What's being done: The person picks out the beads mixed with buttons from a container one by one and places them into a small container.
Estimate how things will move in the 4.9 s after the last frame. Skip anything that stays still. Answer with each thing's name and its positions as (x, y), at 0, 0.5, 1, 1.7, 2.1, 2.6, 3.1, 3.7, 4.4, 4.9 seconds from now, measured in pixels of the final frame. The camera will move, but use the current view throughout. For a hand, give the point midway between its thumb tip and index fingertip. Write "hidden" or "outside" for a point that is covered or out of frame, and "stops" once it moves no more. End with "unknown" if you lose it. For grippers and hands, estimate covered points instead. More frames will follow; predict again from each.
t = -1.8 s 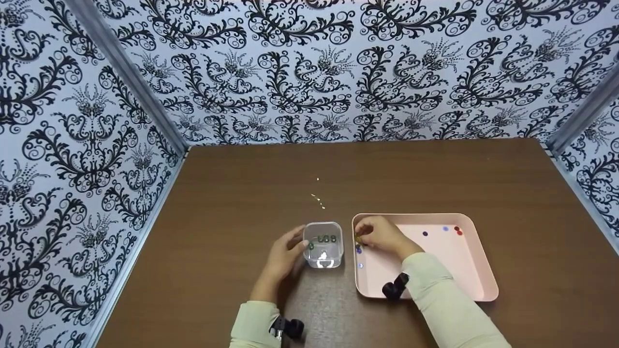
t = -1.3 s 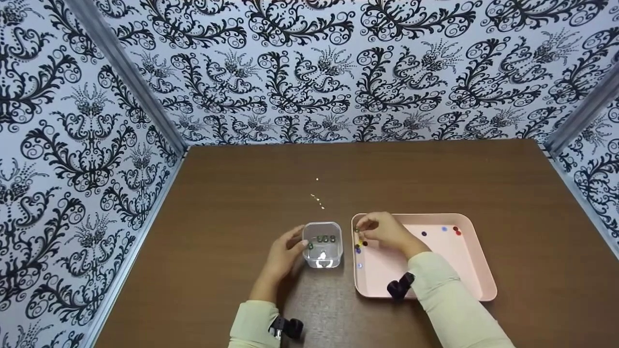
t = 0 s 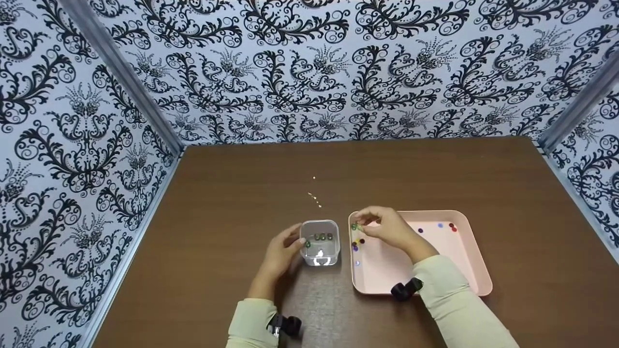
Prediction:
yellow-green glass bead: (359, 227) (358, 227) (353, 226) (345, 228) (341, 231) (334, 233) (328, 237) (324, 239) (320, 241) (320, 244)
right hand: (359, 226) (359, 226) (353, 226) (344, 229) (341, 231) (335, 235) (329, 239) (326, 241) (321, 244) (320, 248)

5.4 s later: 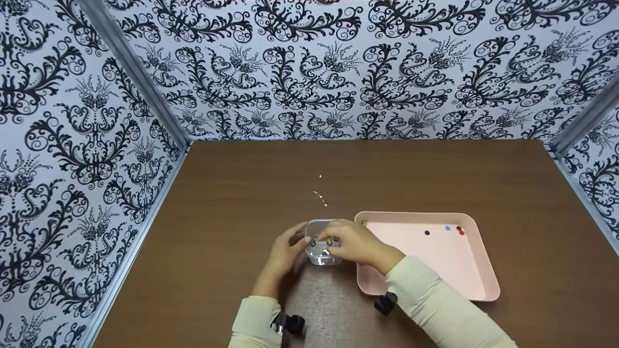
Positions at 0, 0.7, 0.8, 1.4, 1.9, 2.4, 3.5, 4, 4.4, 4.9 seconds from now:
right hand: (325, 248) (326, 239) (325, 238) (330, 232) (336, 230) unknown

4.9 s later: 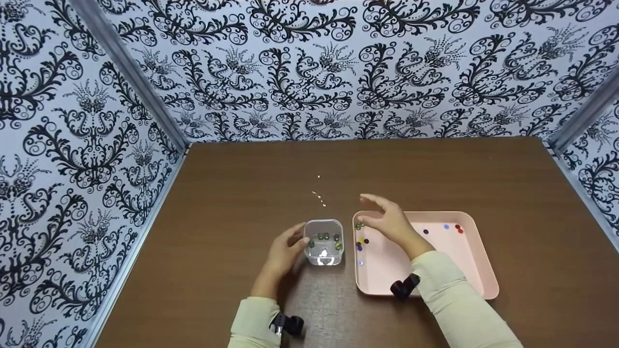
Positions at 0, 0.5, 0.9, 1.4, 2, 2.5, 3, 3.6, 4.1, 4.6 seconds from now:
right hand: (361, 210) (363, 211) (364, 215) (363, 219) (362, 224) (361, 225) stops

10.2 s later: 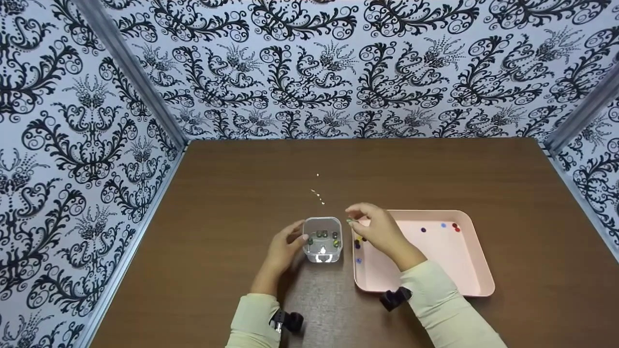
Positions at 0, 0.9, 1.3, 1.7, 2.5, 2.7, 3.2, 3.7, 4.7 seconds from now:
green glass bead: (349, 222) (341, 224) (337, 226) (333, 228) (327, 232) (326, 234) (324, 236) (324, 237) (314, 237)
right hand: (350, 221) (341, 227) (338, 228) (334, 230) (328, 234) (325, 236) (323, 239) (321, 241) (318, 233)

